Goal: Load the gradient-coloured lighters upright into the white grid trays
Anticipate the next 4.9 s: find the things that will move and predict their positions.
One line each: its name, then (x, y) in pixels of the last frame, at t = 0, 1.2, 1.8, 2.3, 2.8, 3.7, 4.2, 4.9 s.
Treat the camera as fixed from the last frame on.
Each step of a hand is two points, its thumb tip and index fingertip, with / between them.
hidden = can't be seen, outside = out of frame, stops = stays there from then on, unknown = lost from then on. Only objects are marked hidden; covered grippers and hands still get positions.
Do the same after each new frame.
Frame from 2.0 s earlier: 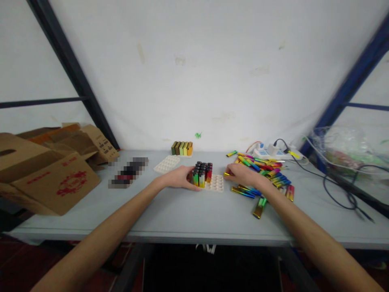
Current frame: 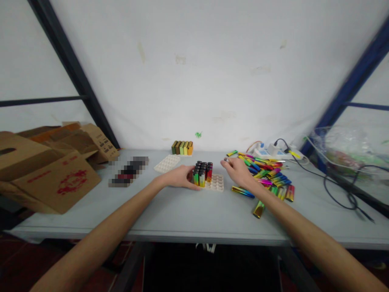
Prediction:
silver-gold lighter: (228, 163) (213, 174) (210, 179) (208, 179) (205, 185) (204, 176) stops
blue-gold lighter: (243, 192) (243, 192) (243, 192) (243, 192) (243, 192) (243, 192) (235, 189) (227, 162)
left hand: (200, 191)/(199, 177) (200, 190)/(198, 177) (200, 190)/(199, 176) (200, 191)/(198, 177) (194, 198)/(200, 180) (203, 188)/(201, 172) unknown
right hand: (221, 161)/(231, 169) (213, 170)/(216, 174) (210, 177)/(213, 177) (216, 169)/(221, 176) (212, 181)/(205, 177) (241, 187)/(239, 176) (234, 189)/(235, 188) (224, 162)/(221, 163)

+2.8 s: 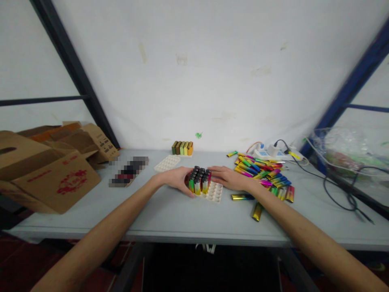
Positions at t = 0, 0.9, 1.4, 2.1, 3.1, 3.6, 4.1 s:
white grid tray with lighters: (205, 188) (210, 179) stops
silver-gold lighter: (205, 186) (204, 176) stops
blue-gold lighter: (243, 197) (243, 197) (235, 190) (227, 163) (224, 163) (230, 163) (224, 164)
left hand: (194, 198)/(200, 181) (202, 188)/(201, 172) unknown
right hand: (212, 181)/(205, 177) (241, 187)/(239, 176) (234, 190)/(234, 188) (224, 163)/(221, 163) (221, 160)/(222, 168) (223, 162)/(231, 169) (216, 164)/(221, 169)

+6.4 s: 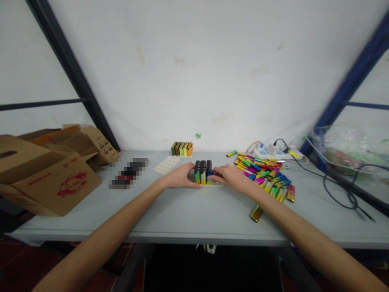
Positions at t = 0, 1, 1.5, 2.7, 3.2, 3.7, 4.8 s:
green-gold lighter: (231, 153) (232, 154) (231, 163) (225, 162) (228, 163) (226, 163) (217, 167)
right hand: (208, 179)/(216, 181) (224, 166)/(225, 160) (226, 164)/(227, 165) (222, 166)/(222, 167) (219, 161)/(229, 169) (218, 161)/(226, 169) (215, 167)/(219, 171)

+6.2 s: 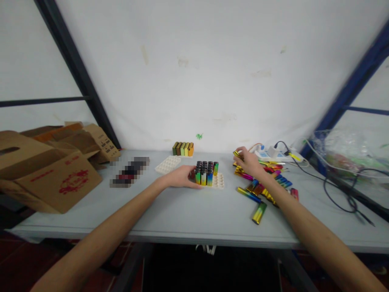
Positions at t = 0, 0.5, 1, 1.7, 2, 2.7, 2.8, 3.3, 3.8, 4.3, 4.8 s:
green-gold lighter: (238, 156) (227, 161) (229, 161) (234, 159) (234, 160) (222, 169) (219, 170) (216, 171) stops
red-gold lighter: hidden hidden hidden hidden hidden hidden hidden hidden (244, 161) (242, 161) (235, 164)
right hand: (234, 157)/(235, 152) (225, 158)/(225, 163) (224, 157)/(228, 167) (226, 155)/(233, 168) (227, 158)/(232, 168) (219, 163)/(220, 165) (218, 165)/(220, 166) (216, 170)/(220, 169) unknown

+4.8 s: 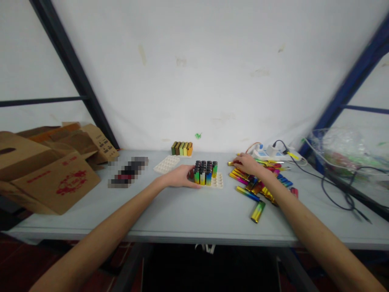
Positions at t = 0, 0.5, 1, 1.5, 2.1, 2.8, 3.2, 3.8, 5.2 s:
red-gold lighter: (235, 163) (233, 155) (229, 158) (232, 161) (225, 159) (216, 173) stops
magenta-gold lighter: (239, 178) (239, 178) (239, 178) (239, 178) (239, 178) hidden hidden (233, 177) (232, 159)
right hand: (235, 164)/(233, 163) (231, 155)/(231, 155) (226, 153)/(226, 159) (223, 158)/(232, 168) (222, 156)/(224, 163) (214, 172)/(221, 176) (215, 172)/(224, 177) (228, 179)/(235, 180) (223, 156)/(230, 167)

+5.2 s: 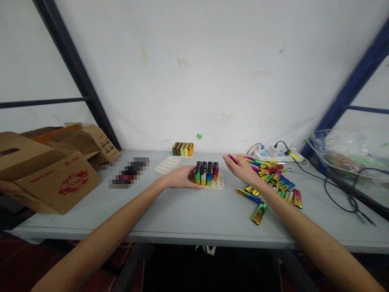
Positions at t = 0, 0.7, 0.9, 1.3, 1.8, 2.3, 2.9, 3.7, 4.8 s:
magenta-gold lighter: (233, 160) (232, 159) (230, 160) (224, 169) (219, 176) (216, 178) stops
silver-gold lighter: hidden hidden hidden hidden hidden hidden (237, 168) (230, 155) (230, 162)
right hand: (223, 157)/(230, 168) (224, 157)/(230, 166) (224, 158)/(226, 165) (219, 168)/(229, 174) (215, 180)/(222, 182) (224, 174)/(229, 178) (235, 171)/(233, 169) (231, 156)/(229, 152) (224, 162)/(231, 169)

